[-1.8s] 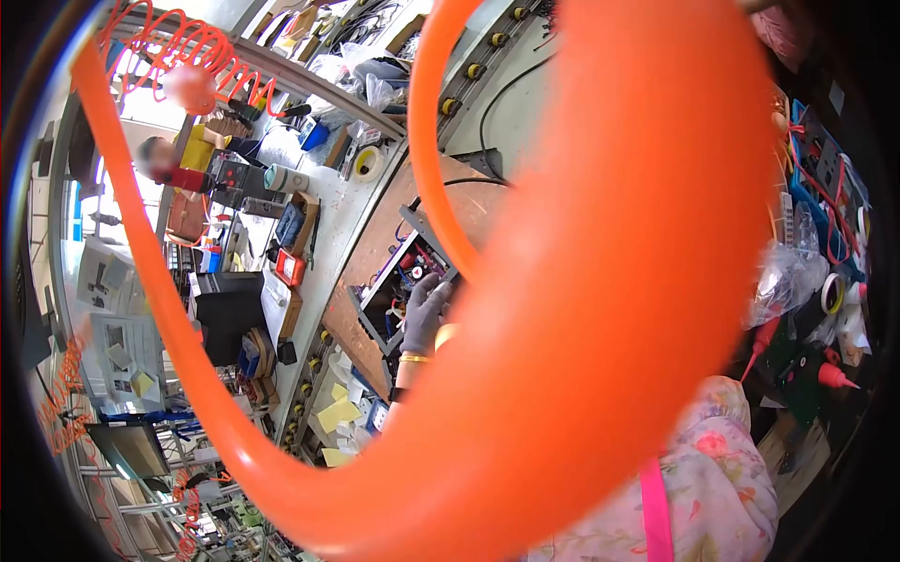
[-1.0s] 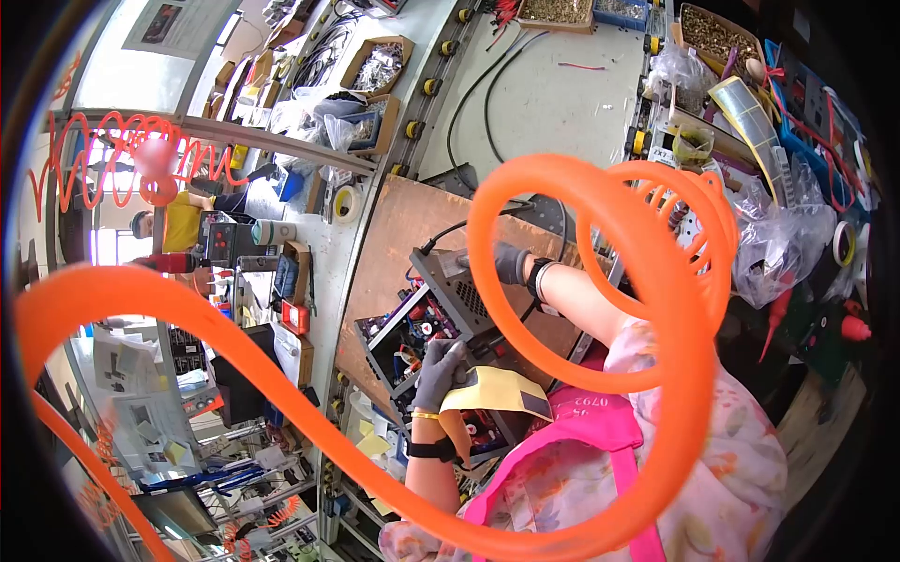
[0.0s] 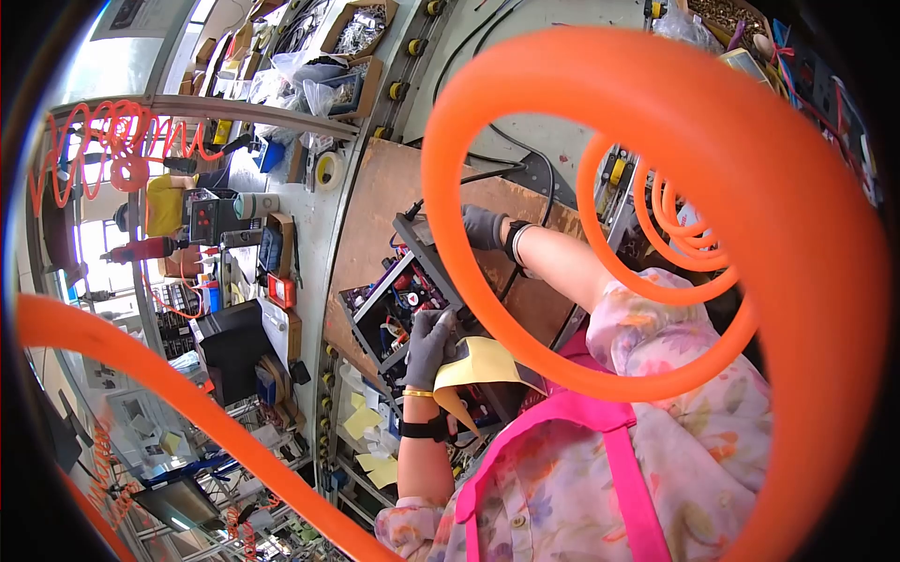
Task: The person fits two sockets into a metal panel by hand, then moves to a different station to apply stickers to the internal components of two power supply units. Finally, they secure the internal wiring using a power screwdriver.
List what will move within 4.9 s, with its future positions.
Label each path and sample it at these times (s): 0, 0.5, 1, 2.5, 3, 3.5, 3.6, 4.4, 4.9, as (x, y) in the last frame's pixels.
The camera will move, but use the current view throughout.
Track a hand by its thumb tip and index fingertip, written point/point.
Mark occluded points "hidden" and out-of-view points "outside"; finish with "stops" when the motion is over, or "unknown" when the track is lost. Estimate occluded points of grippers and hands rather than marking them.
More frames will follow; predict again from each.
yellow label backing sheet: (481, 365) (480, 365) (481, 364) (825, 330) (805, 363) (811, 327) (813, 320) hidden hidden
open gray power supply unit: (471, 403) (471, 403) (471, 403) (471, 403) (471, 403) (471, 403) (471, 403) (471, 403) (447, 409)
round white sticker with red triangle: hidden hidden hidden (514, 429) (536, 425) (548, 417) (547, 415) (407, 469) (419, 458)
left hand: (448, 314)/(447, 317) (449, 314)/(448, 317) (449, 314)/(448, 317) (582, 388)/(579, 363) (601, 384)/(597, 367) (611, 379)/(610, 363) (609, 378)/(608, 362) (395, 434)/(385, 430) (403, 430)/(407, 420)
right hand: (433, 226)/(432, 227) (430, 228)/(430, 231) (440, 239)/(438, 219) (840, 346)/(844, 342) (813, 370)/(818, 376) (810, 328)/(810, 330) (807, 319)/(806, 321) (544, 353)/(535, 336) (458, 361)/(493, 337)

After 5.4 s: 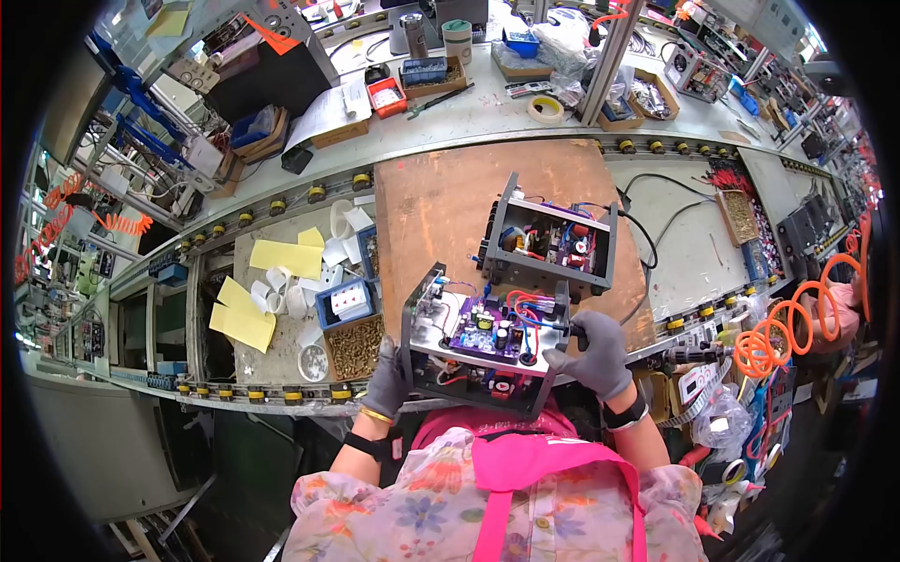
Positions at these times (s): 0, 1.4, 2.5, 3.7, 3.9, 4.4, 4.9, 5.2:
open gray power supply unit: (550, 240) (551, 243) (480, 206) stops
open gray power supply unit: (485, 344) (517, 349) stops
round white sticker with red triangle: hidden hidden (430, 336) hidden hidden hidden hidden (518, 316)
round white sticker with red triangle: hidden hidden (408, 315) (424, 336) (422, 335) (442, 320) (429, 238) (455, 210)
left hand: (378, 336)/(423, 336) (483, 233)/(499, 262) (472, 301)/(464, 272) (482, 326)/(479, 306) (481, 332)/(478, 310) (482, 345)/(486, 330) (462, 322)/(466, 305) (439, 300)/(437, 276)
right hand: (550, 352)/(573, 331) (604, 215)/(602, 207) (527, 265)/(515, 240) (530, 322)/(534, 323) (528, 341)/(532, 332) (435, 352)/(414, 319) (425, 233)/(423, 230) (476, 167)/(482, 165)

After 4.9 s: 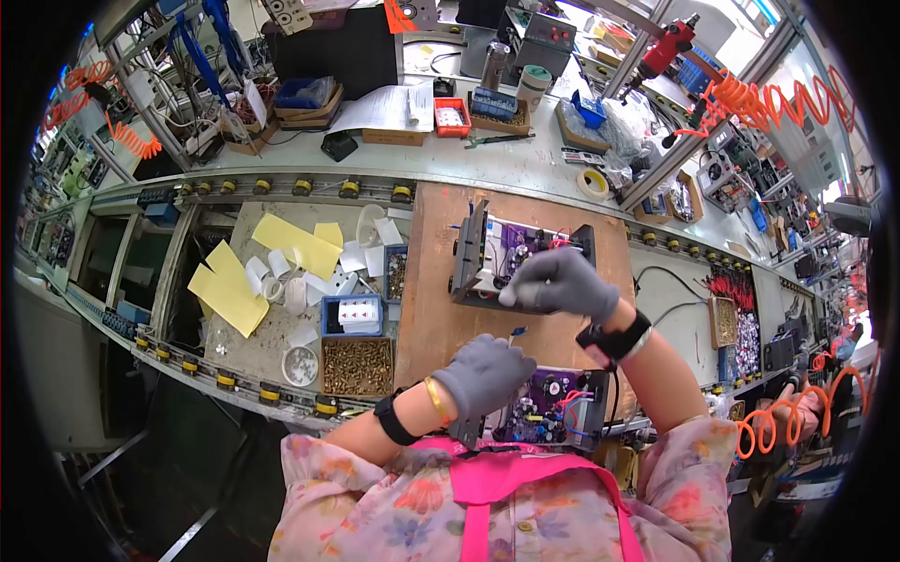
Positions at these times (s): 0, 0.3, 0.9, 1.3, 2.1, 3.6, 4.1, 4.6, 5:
open gray power supply unit: (517, 261) (517, 261) (517, 261) (517, 261) (517, 261) (525, 297) (524, 290) (509, 273) (509, 274)
open gray power supply unit: (537, 407) (537, 407) (537, 407) (529, 405) (514, 401) (522, 383) stops
round white sticker with red triangle: (506, 296) (524, 271) (547, 239) (547, 239) (547, 239) (548, 286) (545, 284) hidden hidden
left hand: (517, 384)/(521, 368) (498, 358)/(502, 334) (449, 378)/(439, 374) (458, 369)/(455, 392) (462, 398)/(441, 382) (430, 309)/(431, 315) (447, 270)/(461, 279) (438, 247)/(447, 250) (345, 339)/(348, 343)
right hand: (519, 296)/(512, 291) (545, 232)/(550, 231) (604, 330)/(608, 324) (586, 419)/(582, 416) (550, 440)/(553, 424) (582, 320)/(583, 317) (581, 320)/(574, 304) (546, 312)/(549, 293) (576, 338)/(579, 324)

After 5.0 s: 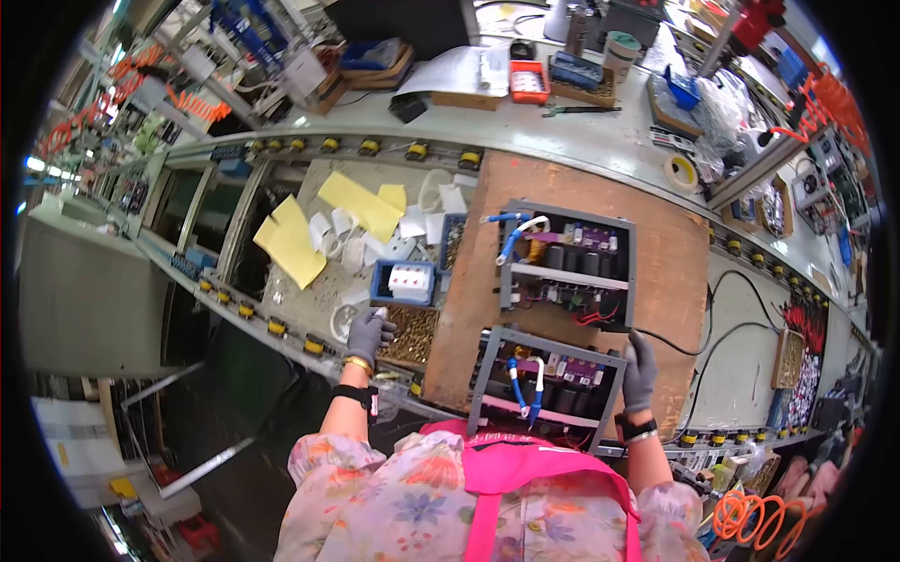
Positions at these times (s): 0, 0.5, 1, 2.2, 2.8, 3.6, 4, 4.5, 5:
pneumatic power screwdriver: (686, 490) (686, 490) (686, 490) (681, 481) (701, 483) outside outside outside (415, 561)
left hand: (386, 307)/(390, 310) (343, 324)/(341, 322) (352, 325)/(347, 309) (352, 327)/(344, 317) (450, 426)/(458, 424) (512, 432)/(518, 446) (510, 423)/(512, 444) (476, 405)/(486, 429) (454, 395)/(485, 408)
right hand: (625, 350)/(633, 334) (605, 403)/(618, 383) (608, 400)/(623, 384) (694, 465)/(696, 467) (704, 463)/(715, 460) (592, 547)/(646, 496) (558, 548)/(607, 513) (491, 551)/(514, 527) (491, 504)/(499, 487)

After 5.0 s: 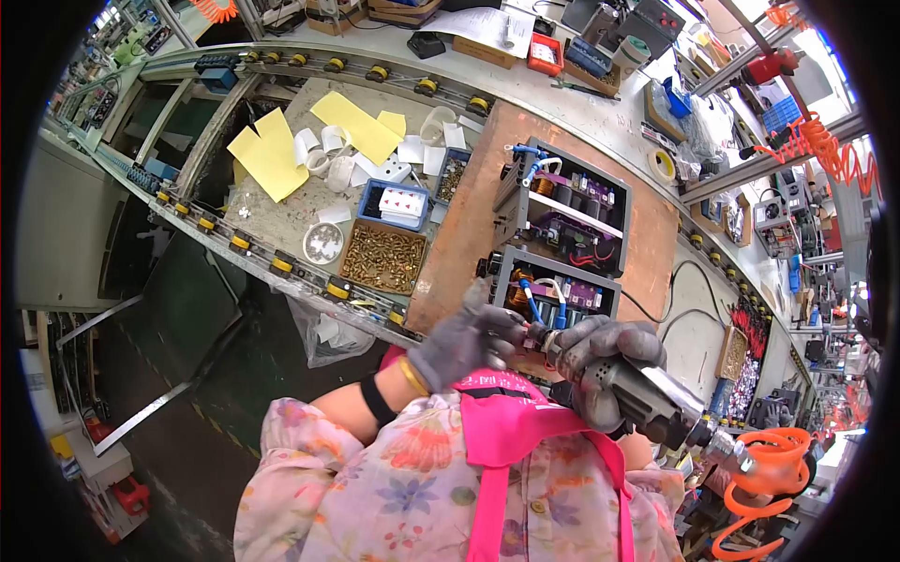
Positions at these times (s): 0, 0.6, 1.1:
pneumatic power screwdriver: (640, 395) (562, 303) (533, 296)
left hand: (491, 296)/(516, 316) (504, 335)/(507, 299) (503, 332)/(506, 300)
right hand: (590, 382)/(632, 333) (539, 342)/(555, 289) (518, 330)/(534, 287)

